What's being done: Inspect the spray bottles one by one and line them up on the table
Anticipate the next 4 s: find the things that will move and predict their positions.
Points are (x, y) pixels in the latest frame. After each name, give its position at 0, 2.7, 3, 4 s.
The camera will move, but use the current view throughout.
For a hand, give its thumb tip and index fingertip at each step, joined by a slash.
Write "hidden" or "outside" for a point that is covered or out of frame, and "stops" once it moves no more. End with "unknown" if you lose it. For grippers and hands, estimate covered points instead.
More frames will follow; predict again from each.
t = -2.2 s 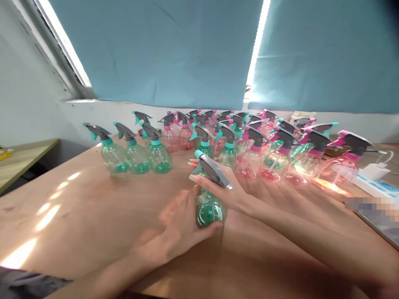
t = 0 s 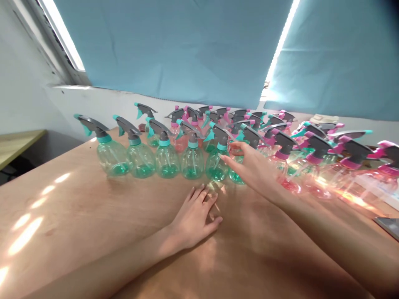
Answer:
green spray bottle: (218, 158) (303, 201) (306, 198) (307, 199)
left hand: (221, 219)/(218, 197) (253, 224)/(249, 199) (254, 224)/(249, 199) (252, 220)/(249, 198)
right hand: (223, 157)/(229, 146) (294, 189)/(301, 192) (300, 193)/(316, 193) (291, 188)/(276, 176)

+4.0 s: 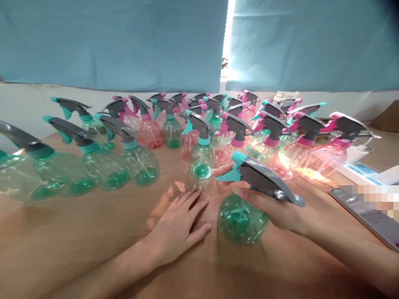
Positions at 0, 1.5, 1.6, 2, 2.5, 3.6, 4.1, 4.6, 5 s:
right hand: (235, 191)/(218, 179) (244, 194)/(238, 197) (244, 194)/(241, 198) (245, 194)/(261, 200) unknown

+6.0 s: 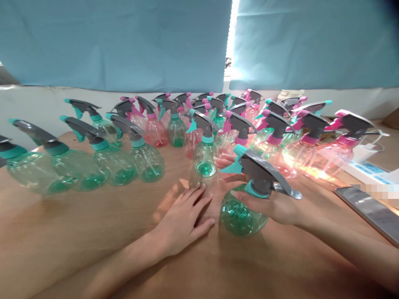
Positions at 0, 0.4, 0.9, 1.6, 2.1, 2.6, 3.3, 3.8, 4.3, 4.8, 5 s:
right hand: (235, 193)/(214, 163) (235, 192)/(215, 172) (235, 192)/(218, 178) (234, 191)/(218, 176) (238, 190)/(230, 184) (241, 191)/(230, 187) (238, 190)/(232, 182) (237, 190)/(235, 187) (235, 191)/(221, 173) (238, 190)/(225, 163) (238, 191)/(225, 167)

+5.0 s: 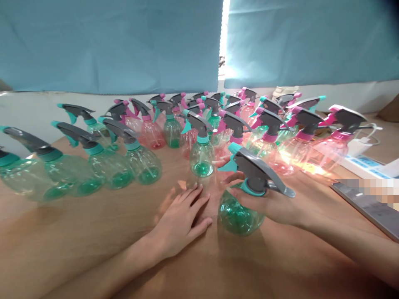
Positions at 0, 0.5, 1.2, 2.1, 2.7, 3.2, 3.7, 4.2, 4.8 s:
green spray bottle: (246, 198) (249, 198) (247, 200) (203, 192) (170, 164) (170, 158) (170, 154) stops
right hand: (233, 191)/(219, 168) (236, 188)/(231, 179) (224, 194)/(219, 170) (202, 199)/(200, 177) (166, 165)/(170, 153) (166, 158)/(170, 140) (206, 164)/(205, 156) (201, 159)/(209, 139) (192, 162)/(207, 143)

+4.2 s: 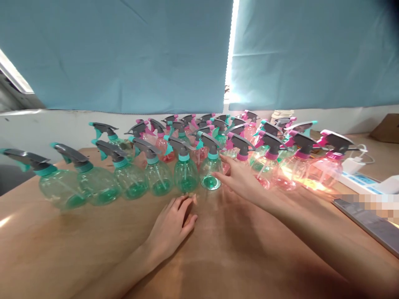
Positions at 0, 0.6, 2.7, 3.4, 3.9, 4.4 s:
green spray bottle: (212, 166) (211, 167) (260, 208) (262, 204) (260, 203) (258, 205)
left hand: (192, 214)/(195, 201) (192, 214)/(195, 203) (226, 244)/(224, 210) (224, 236)/(223, 211) (223, 232)/(224, 210) (222, 231)/(224, 211)
right hand: (213, 172)/(219, 155) (205, 174)/(217, 157) (253, 193)/(258, 193) (253, 192)/(252, 197) (244, 194)/(229, 181) (241, 198)/(227, 186)

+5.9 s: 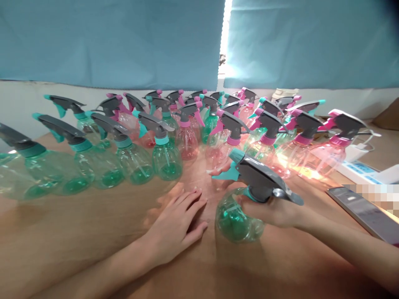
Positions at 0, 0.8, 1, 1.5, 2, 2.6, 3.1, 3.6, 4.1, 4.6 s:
right hand: (241, 198)/(227, 197) (240, 198)/(223, 186) (239, 198)/(215, 170) (239, 196)/(212, 165) (239, 195)/(218, 167) (238, 195)/(220, 180) (238, 194)/(218, 177) (241, 197)/(248, 201) (243, 200)/(266, 202) (240, 195)/(223, 189)

